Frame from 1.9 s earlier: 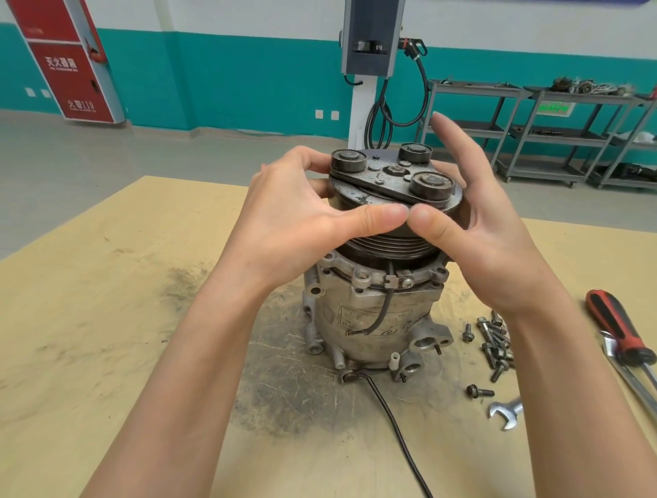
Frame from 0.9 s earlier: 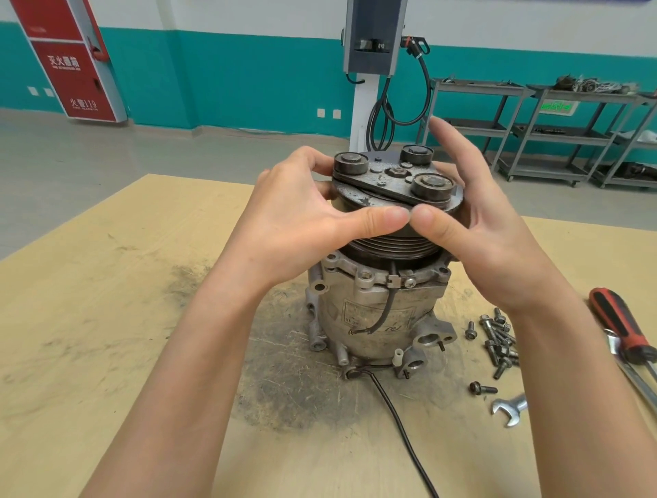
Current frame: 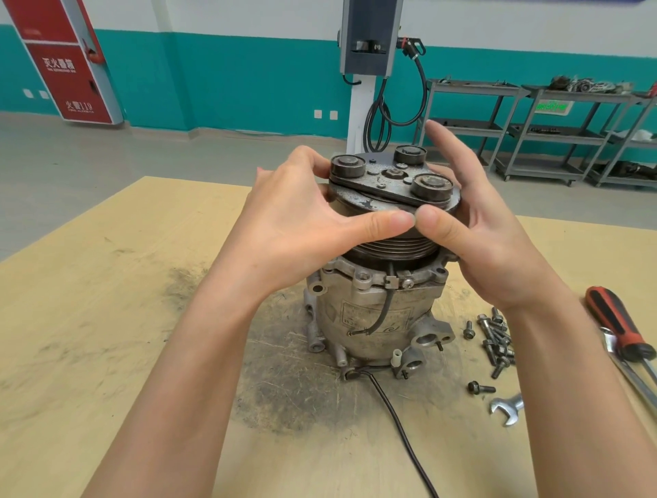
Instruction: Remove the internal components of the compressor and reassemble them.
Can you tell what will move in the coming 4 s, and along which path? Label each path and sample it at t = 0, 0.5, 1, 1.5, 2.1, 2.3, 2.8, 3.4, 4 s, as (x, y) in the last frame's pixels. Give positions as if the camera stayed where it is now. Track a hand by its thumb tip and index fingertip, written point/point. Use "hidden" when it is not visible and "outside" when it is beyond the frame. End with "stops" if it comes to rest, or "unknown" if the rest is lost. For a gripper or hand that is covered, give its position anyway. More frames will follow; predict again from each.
metal compressor with pulley: (381, 269) (383, 268) (383, 270) (383, 269) (383, 270) (383, 272) (395, 288) (393, 286) (378, 275)
left hand: (420, 217)/(349, 178) (332, 255)/(305, 197) (355, 280)/(325, 209) (351, 275)/(322, 216) (351, 276)/(324, 213) (353, 279)/(325, 212) (353, 267)/(328, 215) (309, 203)/(325, 204) (311, 211)/(342, 212)
right hand: (408, 205)/(418, 139) (479, 187)/(436, 170) (449, 211)/(404, 204) (439, 212)/(409, 201) (441, 212)/(403, 208) (440, 217)/(402, 215) (472, 245)/(442, 231) (470, 276)/(470, 241) (454, 226)/(421, 217)

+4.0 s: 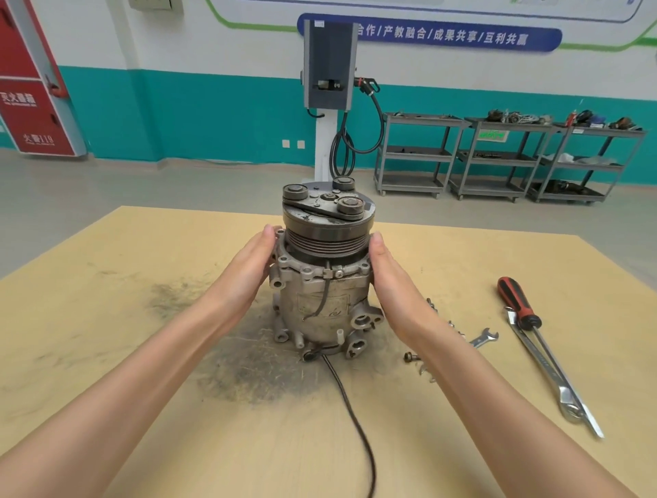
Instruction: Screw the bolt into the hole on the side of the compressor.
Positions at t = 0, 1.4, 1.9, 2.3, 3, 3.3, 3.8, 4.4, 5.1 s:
short dark bolt: (413, 357) (404, 340) (407, 302) (367, 249) (365, 253) (363, 253) (365, 255) hidden hidden
left hand: (274, 226)/(298, 227) (280, 320)/(275, 286) (281, 322)/(275, 282) (278, 320)/(273, 283) (278, 317)/(274, 285) (277, 318)/(275, 285) (275, 317)/(274, 286) (279, 322)/(273, 287) (279, 323)/(276, 287)
right hand: (374, 231)/(360, 228) (405, 355)/(401, 346) (404, 308)/(403, 303) (368, 242)/(366, 243) (364, 247)/(363, 245) (362, 246)/(363, 246) (363, 247)/(365, 248) (355, 250)/(367, 253) (359, 250)/(363, 248)

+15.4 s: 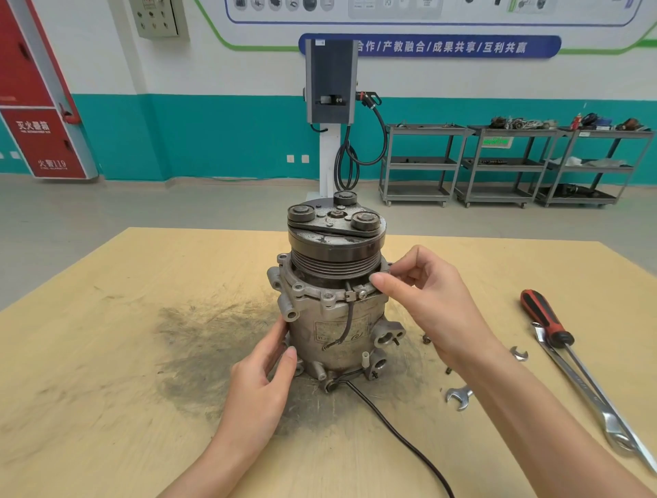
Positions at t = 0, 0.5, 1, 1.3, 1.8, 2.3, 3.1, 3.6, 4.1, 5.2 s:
silver open-end wrench: (483, 380) (483, 380) (483, 380) (483, 380) (483, 380) (474, 379) (432, 258) (417, 252) hidden (431, 250)
left hand: (294, 350)/(289, 312) (292, 350)/(289, 312) (292, 349)/(289, 311) (292, 350)/(288, 312) (292, 350)/(287, 313) (293, 349)/(286, 310) (294, 351)/(287, 311) (307, 354)/(288, 312) (317, 364)/(292, 306) (317, 365)/(294, 309)
right hand: (369, 277)/(386, 277) (372, 281)/(381, 275) (374, 280)/(378, 276) (373, 280)/(382, 281) (470, 344)/(461, 342) (487, 372)/(474, 365) (474, 248)/(465, 251) (442, 236)/(435, 247) (395, 302)/(401, 312) (470, 227)/(452, 245)

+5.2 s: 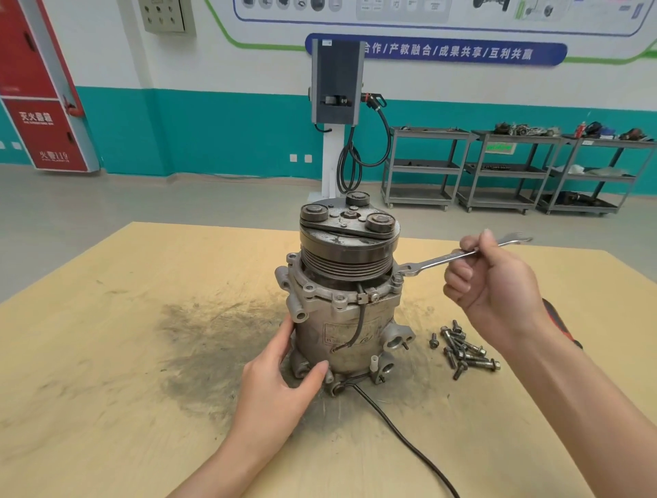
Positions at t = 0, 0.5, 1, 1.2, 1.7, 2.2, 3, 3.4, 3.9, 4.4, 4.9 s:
silver open-end wrench: (462, 254) (427, 246) (422, 251) (465, 269) (353, 334) (451, 308) (420, 242) (413, 239) (427, 255) (451, 256) (480, 278)
left hand: (323, 367)/(301, 309) (352, 371)/(295, 294) (356, 363)/(318, 302) (356, 363)/(317, 304) (356, 360)/(323, 303) (357, 365)/(320, 304) stops
right hand: (484, 231)/(465, 249) (434, 219)/(427, 237) (426, 226)/(420, 242) (475, 247)/(451, 263) (360, 299)/(373, 316) (403, 271)/(393, 281) (420, 216)/(417, 235) (408, 212)/(410, 231) (431, 235)/(425, 247) (454, 243)/(451, 253) (484, 259)/(462, 273)

